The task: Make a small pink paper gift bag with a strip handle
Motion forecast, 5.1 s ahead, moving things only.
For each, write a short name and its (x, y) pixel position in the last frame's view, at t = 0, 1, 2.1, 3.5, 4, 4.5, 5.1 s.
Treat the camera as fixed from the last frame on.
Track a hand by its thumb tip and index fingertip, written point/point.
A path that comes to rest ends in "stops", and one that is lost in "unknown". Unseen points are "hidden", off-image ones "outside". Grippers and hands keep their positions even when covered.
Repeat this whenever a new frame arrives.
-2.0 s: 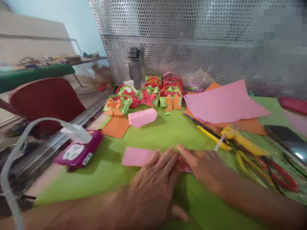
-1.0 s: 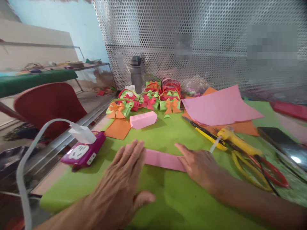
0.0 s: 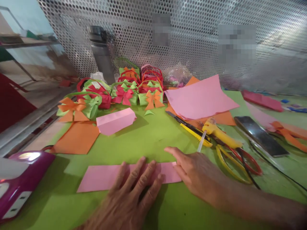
folded pink paper strip: (132, 176) (138, 168) (128, 159) (138, 153) (138, 153) (138, 153) (146, 149)
left hand: (158, 229)/(166, 180) outside/(148, 174) (144, 198)/(137, 156) (141, 202)/(134, 159) (140, 200)/(134, 158) (140, 198)/(134, 157) (135, 145)/(136, 146)
right hand: (181, 165)/(166, 150) (158, 202)/(167, 165) (147, 155)/(151, 159) unknown

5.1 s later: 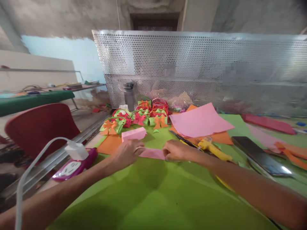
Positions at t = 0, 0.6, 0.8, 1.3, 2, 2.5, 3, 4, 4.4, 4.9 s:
folded pink paper strip: (153, 153) (161, 154) (160, 154) (157, 154) (156, 154) (157, 154) (156, 154) (149, 151) (144, 153) (144, 153)
yellow and black utility knife: (184, 141) (184, 141) (184, 141) (184, 141) (184, 141) (184, 141) (184, 141) (183, 140) (183, 140) (160, 132)
left hand: (146, 149)/(146, 152) (154, 156)/(146, 158) (145, 153)/(138, 156) (133, 150)/(128, 153) (143, 151)/(137, 154) (145, 155)/(136, 156) (133, 153)/(126, 154) (157, 172)/(163, 152) (154, 170)/(160, 153) (152, 174)/(157, 154)
right hand: (169, 159)/(167, 160) (168, 161)/(166, 160) (168, 161)/(165, 159) (168, 161)/(166, 160) (168, 161)/(163, 159) (167, 162)/(167, 161) (168, 161)/(168, 161) (176, 148)/(177, 148) (184, 142)/(185, 137) (170, 145)/(165, 138)

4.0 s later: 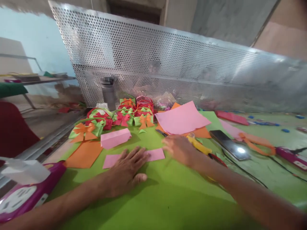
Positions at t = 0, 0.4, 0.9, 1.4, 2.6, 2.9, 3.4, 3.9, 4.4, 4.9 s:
folded pink paper strip: (135, 158) (130, 160) (130, 160) (130, 160) (132, 161) (134, 162) (134, 165) (133, 166) (133, 166) (132, 169)
yellow and black utility knife: (171, 140) (172, 140) (151, 137) (182, 172) (181, 172) (183, 174) (183, 175) stops
left hand: (146, 178)/(150, 154) (142, 176)/(147, 156) (140, 181)/(145, 158) (133, 190)/(143, 160) (132, 192)/(144, 166) (132, 192)/(144, 163) (145, 191)/(155, 163) (149, 188)/(161, 164) (149, 187)/(160, 164) unknown
right hand: (164, 148)/(164, 148) (170, 141)/(171, 136) (158, 147)/(153, 140) (193, 182)/(184, 174) (204, 190)/(188, 175) (196, 183)/(186, 175) (196, 180)/(186, 174) (196, 181)/(186, 175) (198, 185)/(187, 179) (198, 182)/(187, 176)

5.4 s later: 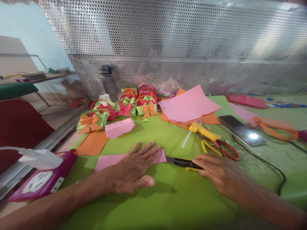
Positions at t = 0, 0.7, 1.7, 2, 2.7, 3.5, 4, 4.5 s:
folded pink paper strip: (131, 160) hidden (135, 160) (135, 159) (135, 159) (135, 161) (142, 164) (141, 165)
yellow and black utility knife: (188, 164) (186, 166) (184, 155) (184, 156) (182, 156) (178, 155) (183, 153) (184, 156)
right hand: (203, 170)/(192, 165) (201, 170)/(190, 166) (197, 157)/(188, 157) (198, 159)/(189, 158) (196, 159)/(188, 159) (190, 157)/(182, 155) (192, 155)/(185, 153) (195, 157)/(187, 153)

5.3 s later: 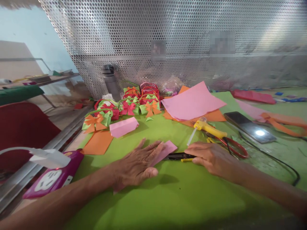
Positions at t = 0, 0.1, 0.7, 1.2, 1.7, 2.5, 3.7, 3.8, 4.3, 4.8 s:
yellow and black utility knife: (182, 157) (180, 157) (174, 162) (174, 161) (173, 163) (162, 169) (168, 167) (168, 167) (169, 164) (165, 167)
right hand: (194, 157)/(185, 156) (193, 159)/(184, 157) (185, 164)/(178, 163) (187, 161)/(178, 160) (187, 164)/(178, 163) (176, 171)/(168, 171) (182, 167)/(172, 165) (181, 165)/(172, 164) (180, 163)/(173, 162) (178, 166)/(170, 166)

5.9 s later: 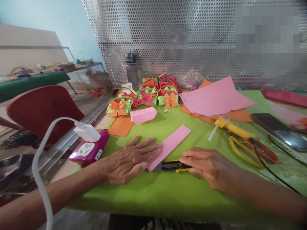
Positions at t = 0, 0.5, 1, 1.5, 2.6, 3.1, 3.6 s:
folded pink paper strip: (167, 146) (168, 145) (176, 142) (176, 139) (170, 137) (168, 133) (169, 133)
yellow and black utility knife: (177, 166) (189, 169) (200, 119) (169, 109) (175, 109) stops
left hand: (149, 167)/(163, 150) (151, 171)/(164, 150) (158, 149)/(175, 146) (162, 142)/(170, 142) (160, 140)/(161, 141) (164, 136)/(163, 138) (161, 133)/(162, 137)
right hand: (191, 167)/(180, 166) (207, 170)/(194, 167) (208, 124)/(200, 116) (172, 114)/(170, 108) (185, 141)/(181, 144) (185, 137)/(178, 140) (185, 137)/(179, 140)

